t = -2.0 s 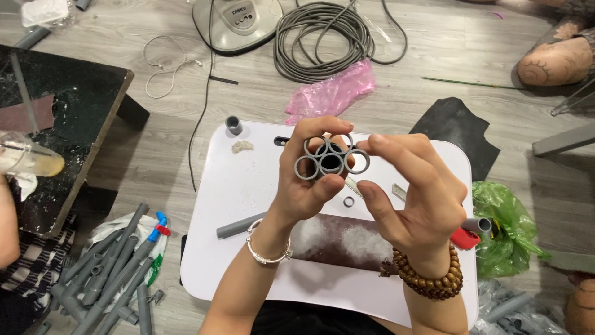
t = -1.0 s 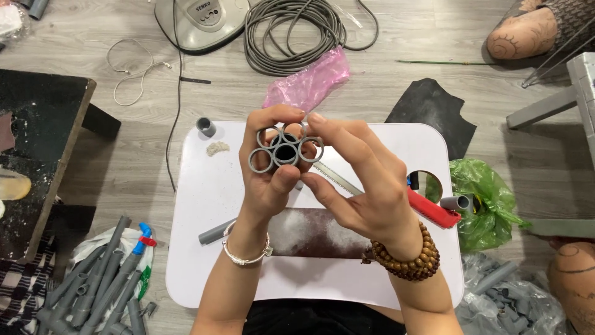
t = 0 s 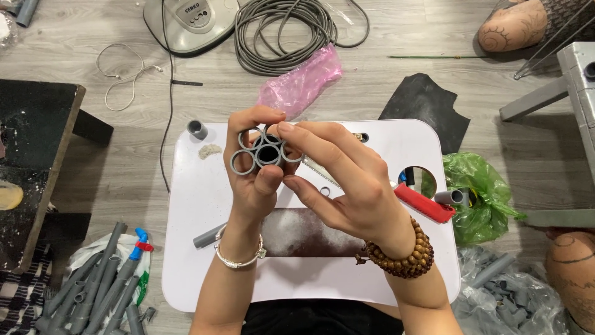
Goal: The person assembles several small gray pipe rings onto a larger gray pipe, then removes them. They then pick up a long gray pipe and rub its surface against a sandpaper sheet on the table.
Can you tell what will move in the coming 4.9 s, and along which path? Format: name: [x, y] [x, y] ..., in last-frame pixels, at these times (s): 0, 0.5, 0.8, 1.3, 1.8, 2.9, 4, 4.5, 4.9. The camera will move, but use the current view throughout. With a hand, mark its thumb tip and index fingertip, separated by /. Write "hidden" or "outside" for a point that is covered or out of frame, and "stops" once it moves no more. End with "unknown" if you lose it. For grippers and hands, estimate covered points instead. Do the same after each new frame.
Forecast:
cluster of small gray pipe rings: [267, 151] [267, 152] [266, 152] [260, 145] [262, 140] [252, 128] [293, 139] [314, 124] [331, 171]
long gray pipe: [270, 158] [269, 161] [268, 161] [263, 154] [264, 150] [257, 141] [275, 154] [280, 138] [281, 146]
small gray pipe ring: [325, 191] [325, 191] [325, 191] [325, 191] [325, 191] [321, 196] [352, 180] [359, 161] [338, 151]
left hand: [273, 171]/[277, 122] [273, 169]/[279, 125] [276, 169]/[279, 123] [267, 162]/[272, 118] [269, 158]/[271, 112] [268, 140]/[271, 100] [327, 149]/[311, 100] [331, 149]/[311, 90] [314, 139]/[318, 142]
right hand: [288, 173]/[287, 129] [285, 172]/[287, 133] [288, 171]/[287, 133] [281, 173]/[285, 117] [281, 171]/[288, 112] [324, 200]/[328, 194] [325, 154]/[322, 145] [327, 140]/[332, 128] [334, 165]/[345, 178]

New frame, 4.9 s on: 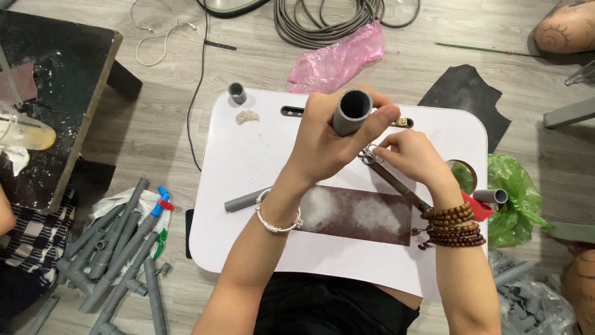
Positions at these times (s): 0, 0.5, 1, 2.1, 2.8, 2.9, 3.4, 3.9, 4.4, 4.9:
long gray pipe: [349, 117] [338, 109] [338, 115] [333, 116] [348, 114] [349, 113] [353, 118] [362, 118] [339, 106] [249, 119]
small gray pipe ring: [424, 126] [405, 99] hidden hidden hidden hidden hidden hidden hidden [335, 175]
left hand: [391, 113]/[388, 118] [379, 105]/[376, 115] [369, 114]/[342, 128] [372, 114]/[358, 129] [375, 114]/[358, 123] [376, 114]/[355, 124] [373, 122]/[351, 130] [395, 122]/[383, 121] [377, 101]/[377, 106] [237, 66]/[247, 87]
right hand: [374, 149]/[383, 163] [404, 92]/[397, 95] [364, 94]/[335, 88] [356, 100]/[342, 93] [368, 110]/[355, 91] [371, 110]/[349, 80] [372, 100]/[356, 88] [395, 103]/[380, 100] [395, 114]/[409, 70] [336, 174]/[331, 155]

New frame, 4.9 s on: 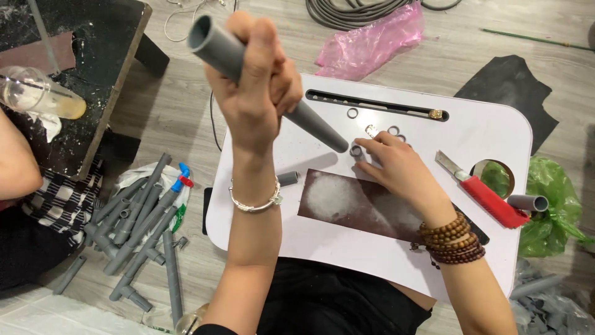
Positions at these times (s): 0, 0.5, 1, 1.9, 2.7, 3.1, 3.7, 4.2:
long gray pipe: [274, 95] [352, 120] [423, 174] [364, 204] [400, 219] [438, 233] [453, 207] outside
left hand: [266, 34]/[274, 59] [403, 85]/[384, 95] [297, 127]/[307, 100] [353, 222]/[353, 195] [271, 193]/[276, 179] [279, 187]/[279, 165] [284, 180]/[285, 164] [284, 183]/[286, 164]
right hand: [359, 162]/[355, 142] [357, 177]/[360, 131] [410, 194]/[423, 160] [397, 185]/[373, 174] [432, 216]/[420, 191] [433, 225]/[418, 155] [476, 202]/[430, 195] [511, 181]/outside

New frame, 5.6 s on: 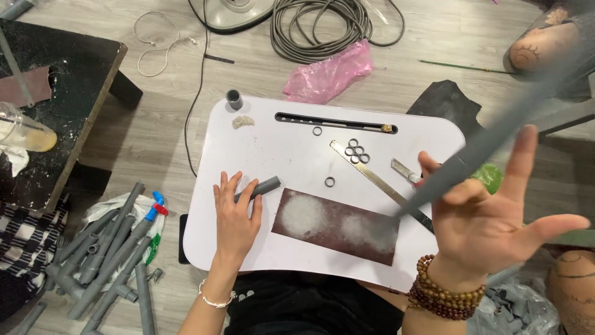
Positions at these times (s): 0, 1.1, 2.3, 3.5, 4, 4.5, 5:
long gray pipe: [479, 147] [376, 188] [370, 198] [396, 195] [428, 191] [440, 207] [399, 200]
left hand: [257, 197]/[257, 182] [254, 199]/[249, 177] [255, 201]/[251, 180] [280, 224]/[282, 215] [285, 220]/[286, 214] [299, 231]/[301, 219] [296, 230]/[298, 215]
right hand: [579, 231]/[529, 129] [400, 190]/[395, 169] [385, 182]/[358, 177] [404, 190]/[374, 187] [417, 200]/[438, 181] [449, 187]/[430, 197] [403, 195]/[383, 178]

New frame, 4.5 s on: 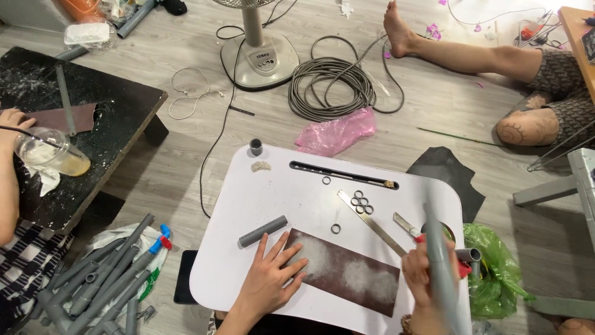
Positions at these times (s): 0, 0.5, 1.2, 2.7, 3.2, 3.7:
long gray pipe: [441, 261] [403, 251] [483, 248] [433, 230] [436, 230] [406, 220]
left hand: [305, 274]/[308, 263] [302, 273]/[305, 258] [304, 272]/[304, 258] [301, 273]/[302, 250] [306, 278]/[300, 245] [306, 285]/[300, 244]
right hand: [448, 242]/[432, 250] [407, 246]/[388, 229] [426, 236]/[456, 214] [472, 259]/[417, 221] [401, 269]/[393, 223] [438, 246]/[421, 217]

